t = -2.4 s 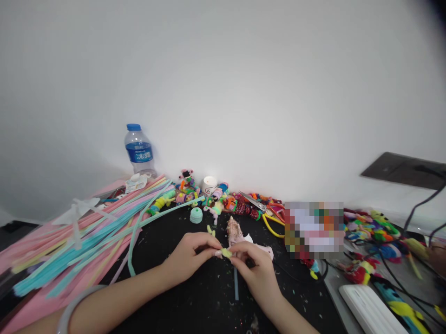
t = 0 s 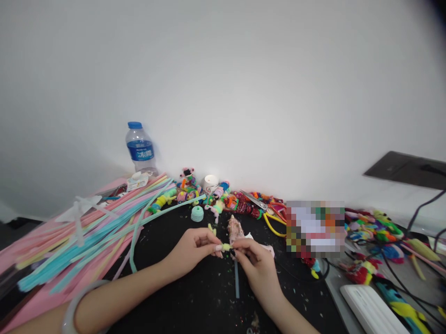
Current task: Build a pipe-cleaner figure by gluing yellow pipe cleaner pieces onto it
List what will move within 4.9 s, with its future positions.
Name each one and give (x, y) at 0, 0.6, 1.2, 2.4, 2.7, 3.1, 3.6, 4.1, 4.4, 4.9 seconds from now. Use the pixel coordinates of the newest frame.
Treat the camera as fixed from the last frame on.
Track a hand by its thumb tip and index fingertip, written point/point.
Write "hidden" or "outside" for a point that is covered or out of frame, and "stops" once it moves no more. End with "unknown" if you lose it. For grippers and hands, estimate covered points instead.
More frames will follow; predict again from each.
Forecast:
small pink and yellow pipe-cleaner figure: (224, 248) (224, 247) (223, 249) (224, 246) (224, 247) (224, 249) (223, 250) (224, 250) (222, 239) (218, 232)
left hand: (224, 247)/(221, 248) (222, 246)/(221, 247) (221, 247)/(220, 250) (221, 247)/(223, 243) (221, 246)/(222, 245) (222, 248)/(224, 245) (222, 249)/(221, 254) (222, 249)/(221, 255) (219, 238)/(218, 239) (215, 234)/(216, 235)
right hand: (236, 251)/(232, 248) (234, 251)/(231, 248) (233, 251)/(232, 252) (235, 252)/(231, 247) (233, 254)/(231, 245) (234, 252)/(231, 249) (234, 252)/(231, 251) (234, 252)/(231, 252) (247, 248)/(241, 235) (251, 254)/(245, 238)

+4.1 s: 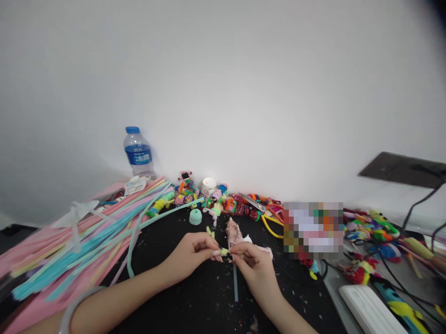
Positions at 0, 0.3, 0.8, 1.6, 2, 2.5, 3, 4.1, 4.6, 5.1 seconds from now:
small pink and yellow pipe-cleaner figure: (222, 252) (220, 241) (217, 235) (214, 231) (213, 230) (214, 230) (213, 229) (213, 227) (211, 225) (210, 224)
pink hot glue gun: (236, 238) (235, 243) (237, 243) (248, 241) (244, 243) (243, 243) (245, 241) (245, 240) (243, 238) (235, 243)
left hand: (220, 251)/(219, 257) (217, 241)/(216, 241) (213, 236)/(214, 238) (208, 233)/(211, 238) (208, 233)/(211, 237) (208, 233)/(211, 237) (208, 232)/(211, 236) (208, 231)/(210, 235) (207, 229)/(209, 232) (205, 226)/(205, 227)
right hand: (232, 254)/(229, 254) (246, 250)/(239, 237) (249, 256)/(243, 240) (243, 245)/(242, 245) (237, 252)/(241, 254) (237, 251)/(241, 253) (238, 248)/(240, 251) (240, 247)/(240, 249) (241, 244)/(243, 248) (248, 254)/(240, 230)

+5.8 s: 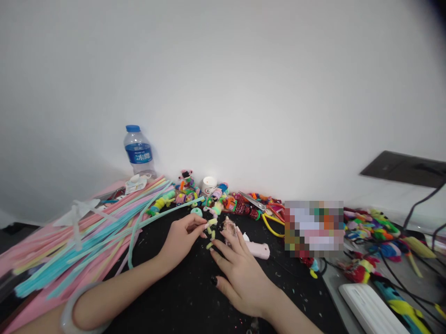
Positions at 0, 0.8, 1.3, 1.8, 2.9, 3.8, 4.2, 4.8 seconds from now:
small pink and yellow pipe-cleaner figure: (211, 223) (211, 224) (218, 236) (220, 243) (221, 250) (221, 254) (222, 255) (224, 249)
short yellow pipe cleaner piece: (210, 245) (211, 277) (227, 248) (228, 246) (227, 251) (225, 254) (225, 255) hidden
left hand: (207, 225)/(207, 226) (208, 225)/(208, 226) (212, 237)/(213, 241) (215, 243)/(218, 243) (216, 248)/(221, 253) (218, 251)/(225, 255) (218, 253)/(224, 257) (221, 250)/(220, 245)
right hand: (218, 281)/(209, 253) (218, 274)/(211, 274) (237, 253)/(230, 251) (239, 252)/(230, 251) (237, 253)/(228, 251) (234, 255)/(226, 255) (232, 257)/(227, 258) (235, 256)/(229, 245)

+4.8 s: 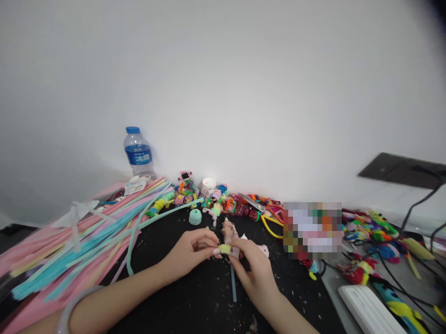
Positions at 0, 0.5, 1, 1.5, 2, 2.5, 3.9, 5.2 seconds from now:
left hand: (220, 251)/(219, 246) (221, 252)/(220, 246) (220, 253)/(220, 250) (219, 254)/(219, 257) (219, 253)/(219, 257) (219, 252)/(218, 257) (220, 253)/(219, 259) (220, 254)/(218, 254)

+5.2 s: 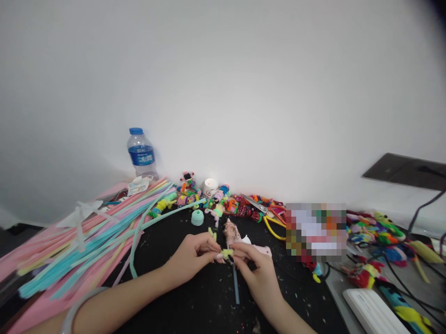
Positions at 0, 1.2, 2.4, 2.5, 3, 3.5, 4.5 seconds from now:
right hand: (235, 255)/(230, 247) (234, 256)/(234, 255) (234, 256)/(232, 259) stops

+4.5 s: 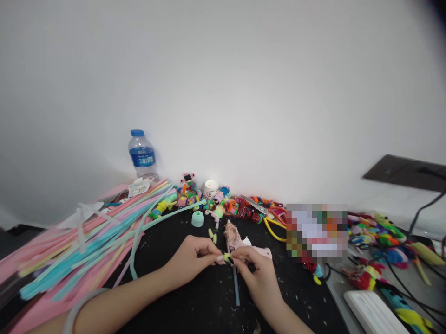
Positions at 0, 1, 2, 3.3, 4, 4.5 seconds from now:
right hand: (235, 257)/(232, 259) (236, 257)/(231, 258) (238, 257)/(233, 248) (236, 258)/(227, 250) (235, 258)/(224, 252) (236, 258)/(224, 252)

